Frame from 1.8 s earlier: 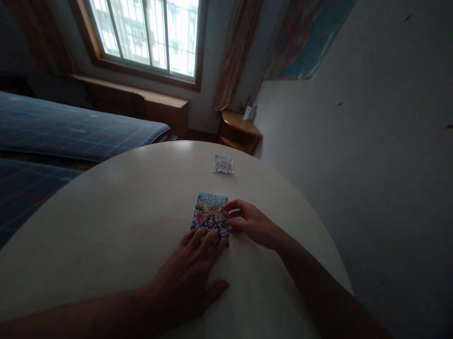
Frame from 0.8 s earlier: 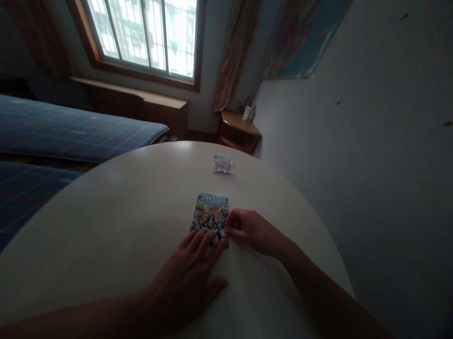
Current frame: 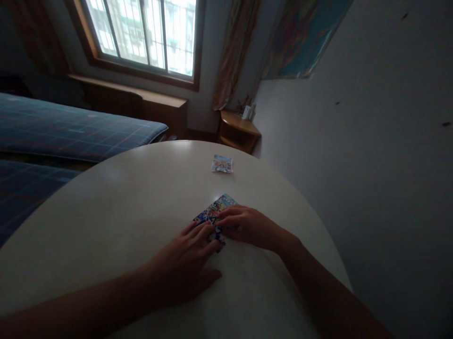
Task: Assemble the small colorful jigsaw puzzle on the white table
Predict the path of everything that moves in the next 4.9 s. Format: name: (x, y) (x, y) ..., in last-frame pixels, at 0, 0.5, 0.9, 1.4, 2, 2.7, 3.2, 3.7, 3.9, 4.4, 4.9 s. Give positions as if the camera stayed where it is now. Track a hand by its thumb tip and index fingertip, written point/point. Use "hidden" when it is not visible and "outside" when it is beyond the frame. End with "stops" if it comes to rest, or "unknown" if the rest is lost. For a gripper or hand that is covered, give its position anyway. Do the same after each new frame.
small colorful jigsaw puzzle: (218, 220) (221, 221) (224, 223) (225, 224) stops
left hand: (218, 273)/(225, 247) (202, 271)/(220, 249) (199, 264)/(218, 245) (197, 261)/(217, 247) (194, 262)/(215, 249) (194, 265)/(218, 250) stops
right hand: (223, 234)/(214, 230) (221, 237)/(215, 237) (217, 236)/(219, 236) (218, 235)/(217, 236) (239, 205)/(236, 205) (242, 210)/(238, 209) (219, 231)/(214, 229) (219, 231)/(214, 230) (219, 231)/(215, 230) (218, 230)/(217, 230) (219, 230)/(219, 229)

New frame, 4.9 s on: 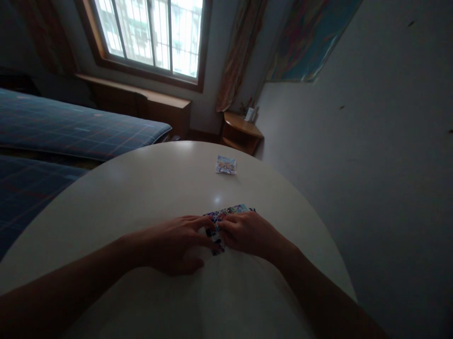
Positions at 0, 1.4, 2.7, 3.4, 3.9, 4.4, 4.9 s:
dark blue jigsaw piece: hidden hidden hidden hidden (260, 207) (267, 220) (267, 220)
right hand: (223, 232)/(222, 231) (225, 217)/(223, 217) (216, 226)/(213, 222) (224, 214)/(221, 212) (260, 209)/(258, 211) (227, 215)/(222, 208) (213, 220)/(208, 211)

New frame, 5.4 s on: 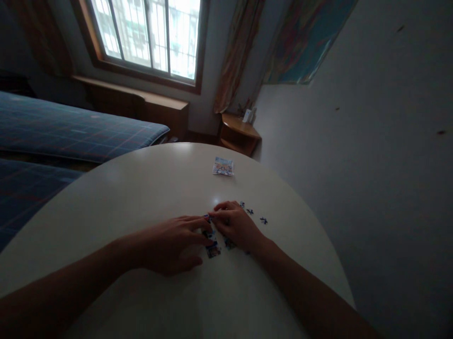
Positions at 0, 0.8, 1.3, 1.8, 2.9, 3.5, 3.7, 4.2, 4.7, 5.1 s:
small colorful jigsaw puzzle: (229, 230) (229, 230) (226, 231) (219, 232) (208, 222) stops
pale multicolored jigsaw piece: (248, 252) (248, 252) (248, 252) (248, 252) (244, 241) (236, 239) (225, 231) (222, 234) hidden hidden
left hand: (198, 262)/(216, 249) (198, 259)/(217, 248) (196, 252)/(217, 234) (200, 255)/(222, 240) (211, 276)/(230, 249) (207, 275)/(230, 245) (207, 276)/(229, 245) (206, 275)/(230, 245) (207, 276)/(229, 245) (209, 271)/(227, 241)
right hand: (213, 221)/(206, 215) (216, 225)/(208, 221) (232, 232)/(220, 218) (237, 219)/(223, 214) (247, 247)/(245, 238) (240, 240)/(236, 239) (229, 232)/(225, 232) (224, 232)/(219, 233) (237, 211)/(234, 208) (238, 208)/(236, 205)

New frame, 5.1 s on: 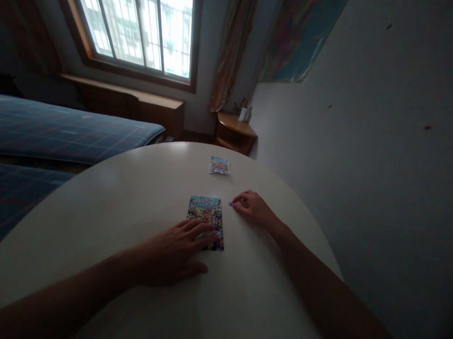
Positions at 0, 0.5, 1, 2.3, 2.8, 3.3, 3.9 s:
blue patterned jigsaw piece: (231, 204) (221, 215) (200, 225) (201, 228) (202, 229) (201, 231) hidden
left hand: (205, 270)/(223, 239) (201, 226)/(210, 220) (201, 225)/(203, 226) (202, 228)/(201, 228) (201, 230)/(202, 228) (199, 222)/(200, 222) (198, 225)/(205, 213)
right hand: (234, 205)/(232, 203) (224, 216)/(222, 215) (206, 227)/(205, 227) (208, 235)/(202, 232) (208, 236)/(203, 231) (208, 237)/(204, 232) (244, 211)/(242, 209)

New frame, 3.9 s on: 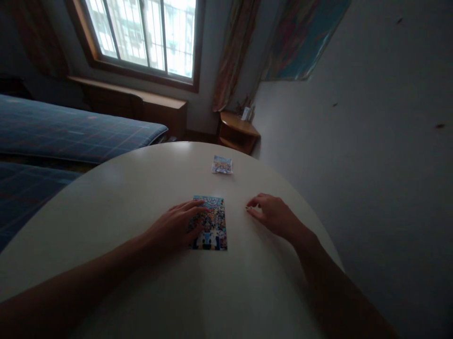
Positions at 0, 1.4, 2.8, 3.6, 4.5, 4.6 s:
dark blue jigsaw piece: (248, 208) (212, 219) (213, 225) (211, 215) (200, 226) (200, 226)
left hand: (201, 224)/(208, 212) (210, 221)/(214, 219) (203, 227)/(211, 219) (206, 224)/(207, 229) (200, 226)/(199, 228) (200, 227)/(199, 228)
right hand: (247, 211)/(246, 209) (218, 224)/(213, 220) (221, 233)/(212, 230) (215, 217)/(213, 213) (202, 228)/(199, 228) (202, 228)/(200, 227)

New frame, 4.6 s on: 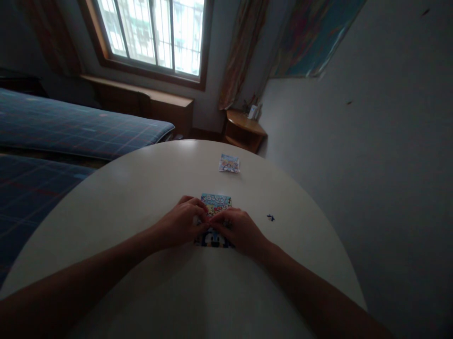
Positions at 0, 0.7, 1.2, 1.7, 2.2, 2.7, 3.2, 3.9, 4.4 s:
dark blue jigsaw piece: (270, 218) (270, 218) (270, 217) (262, 220) (237, 219) (236, 218) (232, 217) (227, 221) (225, 227)
left hand: (209, 224)/(207, 226) (205, 226)/(207, 227) (204, 226)/(208, 217) (209, 221)/(211, 206) (209, 222)/(213, 205) (210, 222)/(215, 206) (213, 225)/(217, 206) (216, 232)/(225, 212) (217, 232)/(225, 212)
right hand: (211, 225)/(209, 224) (208, 247)/(208, 231) (269, 219)/(272, 215) (263, 224)/(263, 220) (238, 219)/(235, 214) (235, 214)/(230, 213) (232, 218)/(231, 217) (226, 220)/(228, 221) (225, 225)/(229, 226)

